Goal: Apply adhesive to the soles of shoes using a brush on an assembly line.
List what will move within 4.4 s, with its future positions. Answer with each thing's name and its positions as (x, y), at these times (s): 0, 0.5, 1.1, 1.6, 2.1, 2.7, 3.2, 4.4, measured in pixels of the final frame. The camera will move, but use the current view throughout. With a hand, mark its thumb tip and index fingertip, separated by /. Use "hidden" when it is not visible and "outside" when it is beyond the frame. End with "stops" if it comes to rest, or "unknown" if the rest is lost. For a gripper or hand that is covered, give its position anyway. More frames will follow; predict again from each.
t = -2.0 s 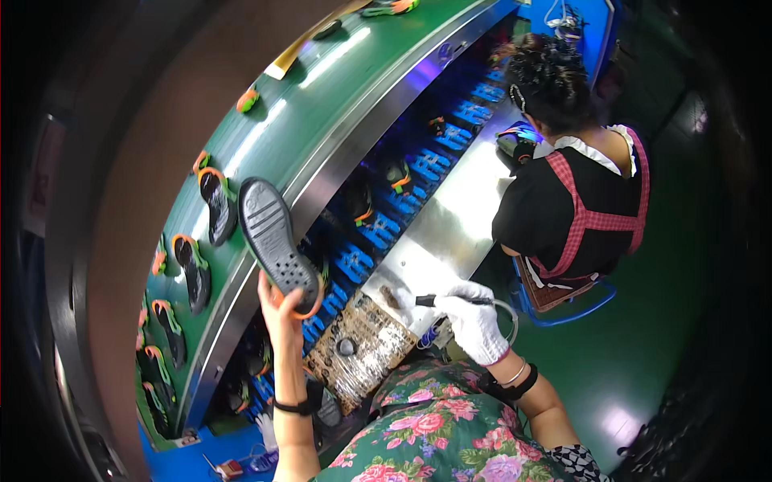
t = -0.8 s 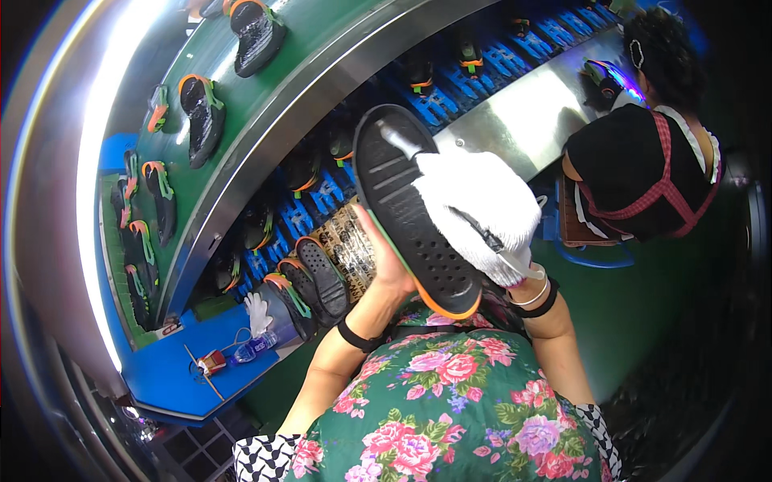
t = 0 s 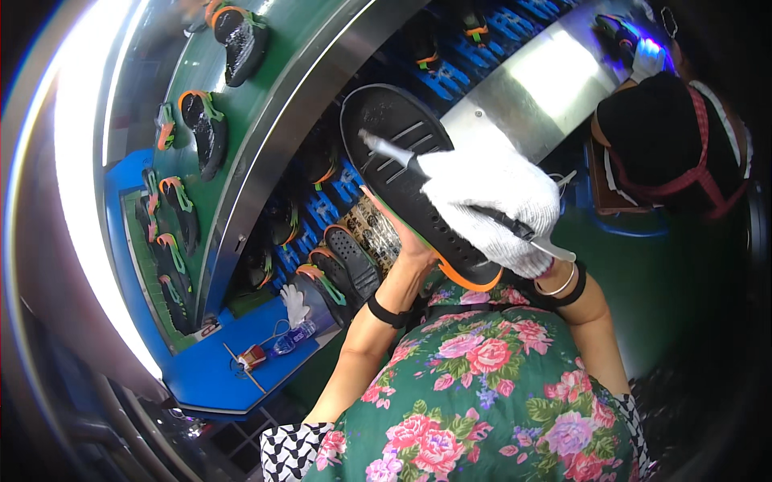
black shoe sole with orange and green trim: (414, 187) (413, 183) (400, 190) (390, 179) (390, 176) (383, 168) (385, 163) (393, 155)
black-handled glue brush with feed tube: (444, 183) (444, 221) (460, 227) (461, 259) (480, 252) (480, 253) (486, 246) (496, 254)
left hand: (357, 200)/(415, 164) (364, 194)/(439, 171) (354, 196)/(436, 181) (342, 200)/(428, 168) (361, 195)/(424, 164) (351, 183)/(423, 158) (355, 171)/(424, 157) (376, 168)/(434, 156)
right hand: (448, 216)/(430, 193) (442, 248)/(427, 231) (455, 260)/(446, 243) (460, 275)/(451, 261) (479, 265)/(473, 255) (479, 264)/(474, 255) (485, 261)/(482, 249) (494, 264)/(495, 259)

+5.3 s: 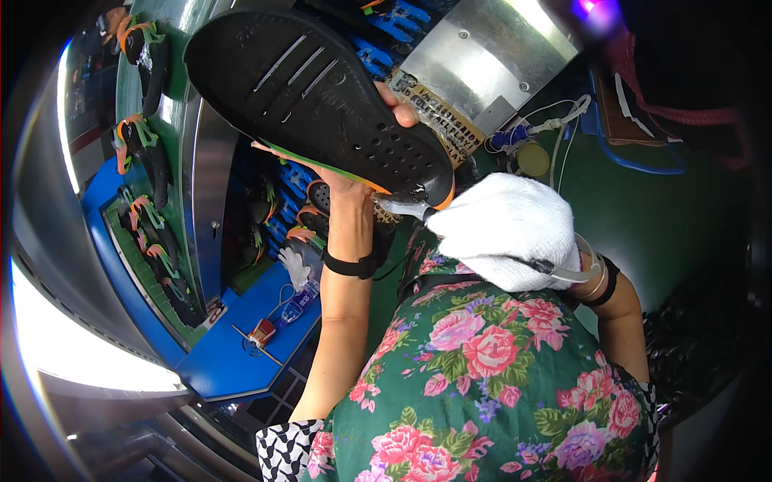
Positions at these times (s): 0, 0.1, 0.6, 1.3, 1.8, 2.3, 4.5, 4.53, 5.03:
black shoe sole with orange and green trim: (321, 108) (321, 108) (315, 114) (304, 127) (301, 114) (309, 98) (343, 81) (339, 84) (408, 81)
black-handled glue brush with feed tube: (464, 231) (459, 236) (469, 236) (481, 227) (490, 220) (483, 218) (483, 235) (478, 229) (471, 216)
left hand: (270, 141)/(368, 89) (275, 136)/(372, 91) (293, 133)/(359, 98) (296, 158)/(360, 108) (284, 151)/(361, 102) (302, 138)/(378, 92) (285, 89)/(390, 66) (280, 95)/(384, 70) (291, 65)/(425, 39)
right hand: (462, 247)/(451, 247) (460, 252)/(448, 251) (464, 251)/(452, 251) (475, 238)/(465, 234) (482, 232)/(483, 229) (477, 234)/(474, 228) (482, 248)/(467, 243) (476, 243)/(462, 237) (469, 234)/(451, 228)

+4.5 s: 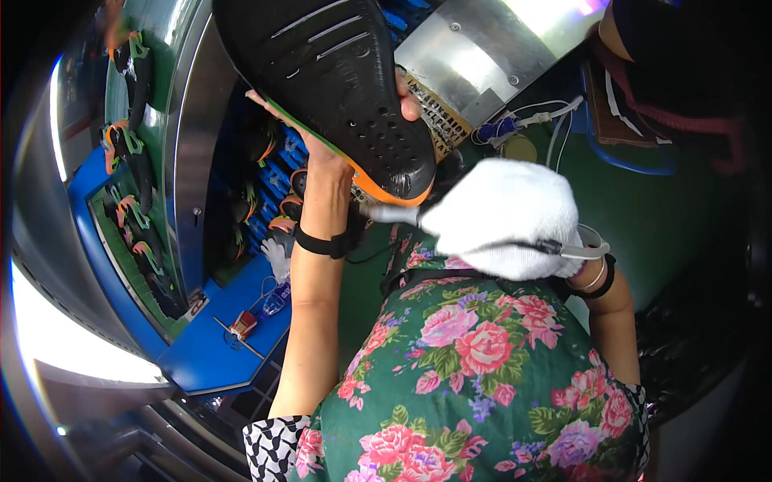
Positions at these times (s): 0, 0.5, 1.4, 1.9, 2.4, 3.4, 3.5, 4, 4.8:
black shoe sole with orange and green trim: (334, 80) (404, 78) (462, 92) (412, 125) (413, 117) (417, 101) (408, 101) (394, 96) (351, 80)
black-handled glue brush with feed tube: (461, 230) (455, 216) (474, 176) (494, 131) (506, 173) (416, 163) (417, 169) (445, 153) (439, 198)
left hand: (276, 87)/(381, 67) (288, 56)/(424, 38) (415, 40)/(460, 78) (401, 106)/(438, 116) (383, 114)/(422, 112) (377, 120)/(455, 105) (368, 121)/(450, 101) (348, 106)/(436, 63) (318, 90)/(394, 39)
right hand: (459, 243)/(445, 237) (452, 233)/(435, 226) (467, 211)/(453, 211) (472, 140)/(463, 126) (488, 182)/(479, 164) (411, 180)/(384, 136) (420, 181)/(387, 146) (431, 174)/(409, 144) (429, 212)/(411, 201)

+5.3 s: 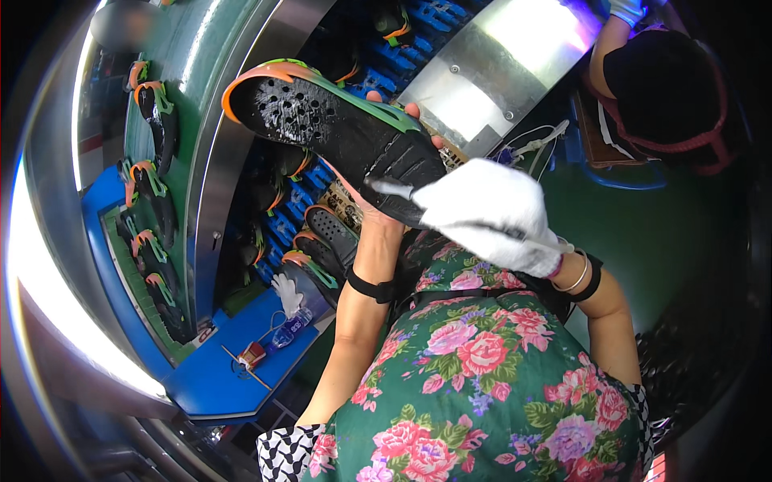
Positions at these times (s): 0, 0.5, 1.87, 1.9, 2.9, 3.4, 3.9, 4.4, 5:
black shoe sole with orange and green trim: (338, 139) (348, 132) (445, 142) (445, 143) (414, 131) (399, 130) (213, 67) (192, 23) outside
black-handled glue brush with feed tube: (449, 210) (443, 243) (460, 257) (460, 247) (473, 177) (464, 216) (536, 133) (517, 123) (560, 103)
left hand: (321, 141)/(367, 96) (302, 154)/(375, 95) (378, 138)/(418, 140) (379, 137)/(418, 140) (365, 133)/(419, 115) (355, 133)/(413, 117) (137, 157)/(206, 29) (175, 70)/(220, 9) unknown
right hand: (439, 230)/(429, 227) (439, 252)/(428, 247) (467, 287)/(448, 284) (467, 281)/(447, 277) (467, 186)/(459, 182) (459, 225)/(444, 217) (533, 145)/(533, 135) (511, 131)/(507, 123) (550, 112)/(550, 100)

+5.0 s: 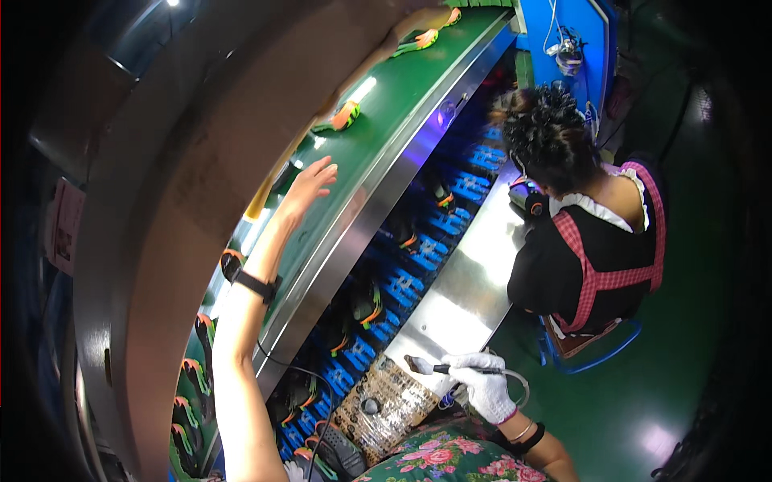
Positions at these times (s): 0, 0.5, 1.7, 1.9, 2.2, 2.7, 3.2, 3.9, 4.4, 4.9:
black shoe sole with orange and green trim: (338, 118) (336, 125) (304, 343) (332, 370) (348, 394) (340, 389) (336, 395) (340, 399) (324, 395) (324, 395)
black-handled glue brush with feed tube: (455, 369) (465, 367) (419, 360) (395, 362) (340, 382) (325, 390) (316, 389) (316, 400) (317, 414) (324, 420)
left hand: (316, 169)/(312, 160) (315, 135)/(306, 131) (309, 351)/(328, 337) (324, 367)/(348, 352) (320, 382)/(357, 376) (309, 386)/(336, 368) (307, 398)/(335, 376) (309, 402)/(342, 379) (313, 401)/(337, 385) (307, 400)/(348, 381)
right hand: (449, 377)/(446, 371) (453, 375)/(450, 368) (417, 362)/(411, 355) (393, 366)/(387, 358) (339, 387)/(333, 374) (324, 394)/(321, 389) (318, 403)/(304, 391) (326, 418)/(311, 407) (320, 424)/(308, 417) (328, 426)/(316, 420)

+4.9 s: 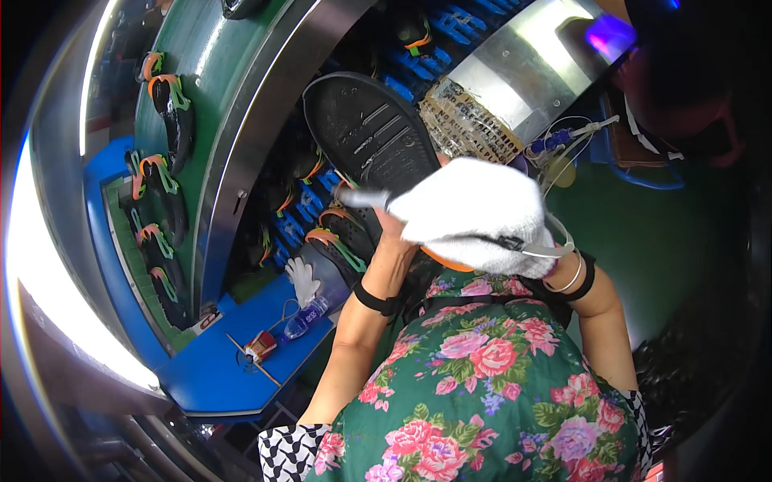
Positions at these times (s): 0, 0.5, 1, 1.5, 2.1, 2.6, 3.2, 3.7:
black shoe sole with orange and green trim: (384, 169) (373, 164) (358, 158) (353, 157) (357, 146) (362, 139) (373, 128) (375, 123)
black-handled glue brush with feed tube: (427, 218) (424, 219) (440, 234) (453, 229) (469, 216) (480, 210) (488, 206) (496, 204)
left hand: (348, 184)/(419, 145) (339, 177)/(425, 155) (319, 180)/(396, 142) (309, 184)/(385, 133) (307, 172)/(395, 132) (306, 163)/(402, 125) (307, 148)/(409, 114) (303, 148)/(411, 100)
right hand: (433, 232)/(412, 220) (427, 240)/(407, 225) (441, 250)/(425, 236) (451, 246)/(440, 235) (467, 234)/(459, 224) (477, 225)/(473, 213) (485, 218)/(482, 208) (494, 214)/(492, 206)

